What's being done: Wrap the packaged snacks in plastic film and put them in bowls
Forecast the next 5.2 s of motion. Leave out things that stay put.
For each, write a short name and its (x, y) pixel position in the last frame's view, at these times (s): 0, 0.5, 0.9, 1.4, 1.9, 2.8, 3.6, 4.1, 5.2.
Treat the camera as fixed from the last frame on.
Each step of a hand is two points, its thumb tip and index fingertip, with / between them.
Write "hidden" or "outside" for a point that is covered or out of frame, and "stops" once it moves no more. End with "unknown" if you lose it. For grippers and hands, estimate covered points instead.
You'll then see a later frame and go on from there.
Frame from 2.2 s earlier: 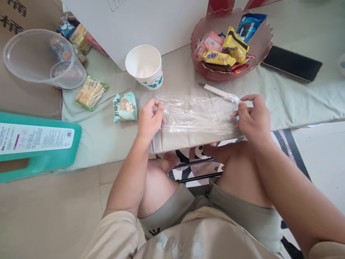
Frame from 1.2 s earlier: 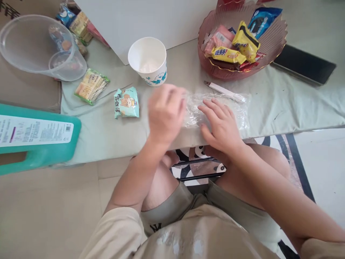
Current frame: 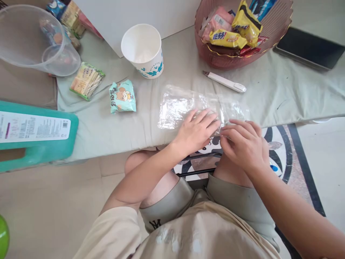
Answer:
clear plastic film: (202, 109) (206, 117) (202, 114) (192, 123) (191, 102) (188, 104) (194, 105) (194, 110) (183, 99)
left hand: (210, 136)/(218, 123) (189, 127)/(201, 127) (174, 112)/(183, 114) (177, 138)/(188, 132) (181, 115)/(181, 123) (170, 102)/(169, 101) (177, 120)/(183, 121) (178, 109)/(177, 102) (188, 107)/(183, 108)
right hand: (223, 136)/(219, 138) (219, 130)/(227, 99) (209, 127)/(215, 130) (204, 133)/(202, 136) (213, 95)/(210, 110) (206, 108)/(207, 91) (207, 123)/(205, 118) (211, 112)/(214, 96) (192, 104)/(192, 107)

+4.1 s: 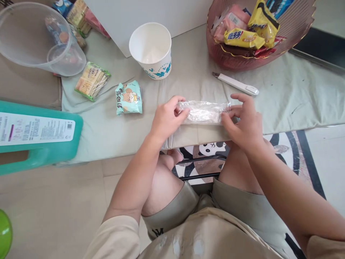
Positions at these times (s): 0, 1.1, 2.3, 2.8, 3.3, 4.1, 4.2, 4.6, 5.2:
clear plastic film: (204, 112) (197, 101) (185, 93) (144, 40) (146, 46) (148, 54) stops
green and yellow snack packets: (129, 98) (129, 98) (129, 98) (129, 98) (128, 99) (173, 88) (178, 93) (187, 94) (193, 90)
clear plastic film: hidden hidden hidden hidden hidden (173, 85) (181, 90) (192, 92) (197, 87)
white utility knife: (236, 84) (236, 84) (236, 84) hidden hidden (230, 78) (230, 80) (233, 80) (214, 88)
left hand: (187, 111)/(186, 104) (202, 111)/(195, 111) (179, 92)/(178, 86) (68, 53)/(60, 59) (114, 83)/(108, 79) (156, 63)/(179, 77) (164, 70)/(183, 82) (196, 92)/(185, 79) (202, 95)/(188, 75)
right hand: (222, 115)/(226, 98) (207, 108)/(204, 109) (186, 96)/(195, 80) (151, 35)/(140, 16) (154, 70)/(154, 64) (232, 90)/(227, 86) (230, 92)/(228, 82) (233, 88)/(226, 83) (216, 97)/(207, 92)

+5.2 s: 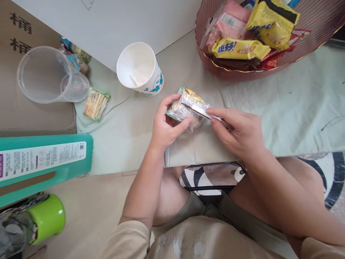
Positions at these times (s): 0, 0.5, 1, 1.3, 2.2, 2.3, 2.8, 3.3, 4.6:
green and yellow snack packets: (188, 109) (173, 103) (179, 103) (179, 105) (190, 124) (191, 125) (188, 129) (182, 120) (183, 122)
clear plastic film: (189, 112) (174, 105) (179, 104) (179, 104) (187, 125) (187, 125) (177, 124) (188, 121) (185, 115)
white utility knife: (208, 114) (219, 116) (241, 103) (251, 101) (253, 104) stops
left hand: (194, 121)/(179, 97) (168, 114)/(154, 94) (188, 121)/(169, 104) (181, 115)/(171, 105) (188, 127)/(179, 110) (186, 118)/(184, 115) (172, 107)/(170, 112) (149, 111)/(146, 117) (139, 86)/(125, 88)
right hand: (212, 120)/(202, 116) (225, 118)/(215, 116) (241, 107)/(238, 102) (242, 104)/(241, 100) (201, 137)/(194, 121) (200, 137)/(193, 122) (202, 132)/(198, 136) (240, 118)/(230, 124) (233, 113)/(205, 110)

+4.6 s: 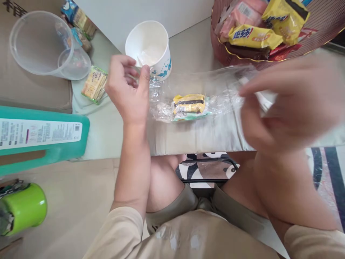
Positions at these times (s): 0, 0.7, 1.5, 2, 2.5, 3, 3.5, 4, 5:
green and yellow snack packets: (189, 107) (189, 107) (189, 107) (187, 120) (197, 105) hidden outside stops
clear plastic film: (194, 97) (191, 98) (194, 113) (198, 104) (194, 122) (197, 117) (199, 117) (190, 118) (195, 116)
left hand: (150, 63)/(135, 65) (171, 120)/(169, 112) (169, 129)/(172, 113) (182, 119)/(189, 99) (167, 99)/(177, 93) (188, 114)/(187, 101) (187, 116)/(186, 100) (151, 97)/(146, 89) (179, 148)/(180, 124)
right hand: (244, 92)/(215, 91) (221, 110)/(215, 112) (211, 118)/(204, 112) (195, 128)/(181, 109) (199, 115)/(195, 101) outside (248, 92)/(244, 86) (218, 139)/(206, 128) (231, 126)/(234, 131)

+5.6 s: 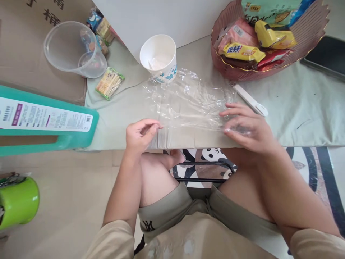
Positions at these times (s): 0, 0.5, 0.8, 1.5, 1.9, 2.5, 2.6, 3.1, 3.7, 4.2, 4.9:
clear plastic film: (194, 104) (197, 110) (196, 110) (188, 114) (186, 117) (187, 115) (187, 115) (188, 114) (190, 110) (192, 108) (186, 115)
left hand: (157, 126)/(159, 125) (147, 122)/(149, 130) (157, 120)/(155, 118) (152, 103)/(147, 106) (149, 103)/(141, 101) (145, 99)/(145, 102) (147, 100)/(149, 103) (151, 102)/(149, 95) (156, 100)/(152, 88) (172, 109)/(172, 93) (192, 130)/(199, 121)
right hand: (224, 131)/(225, 130) (238, 115)/(234, 131) (239, 105)/(230, 120) (224, 110)/(225, 120) (220, 116)/(224, 109) (226, 116)/(215, 108) (224, 115)/(217, 105) (221, 116)/(221, 101) (220, 115)/(220, 97) (194, 133)/(193, 114) (207, 150)/(201, 149)

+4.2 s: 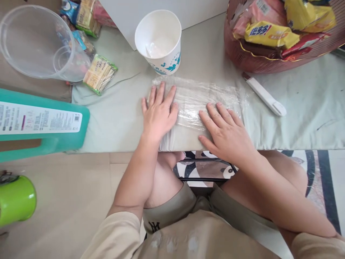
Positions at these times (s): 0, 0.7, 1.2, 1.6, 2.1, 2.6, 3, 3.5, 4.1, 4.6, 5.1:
clear plastic film: (198, 105) (194, 115) (219, 140) (219, 130) (210, 119) (200, 122) (202, 118) (202, 113) (201, 105) (200, 109) (206, 114)
left hand: (175, 106)/(175, 88) (199, 131)/(207, 120) (203, 146)/(221, 134) (202, 147)/(200, 154) (200, 145)/(200, 145) (212, 156)/(203, 158) (197, 131)/(206, 118) (185, 131)/(193, 120) (188, 132)/(194, 120) (179, 124)/(187, 120) (186, 121)/(186, 125)
right hand: (201, 134)/(200, 112) (221, 158)/(212, 156) (230, 137)/(232, 142) (230, 124)/(232, 130) (229, 112)/(232, 123) (217, 112)/(222, 118) (224, 110)/(228, 96) (229, 113)/(224, 102) (223, 122)/(217, 126) (221, 127)/(215, 122) (224, 120)/(223, 114)

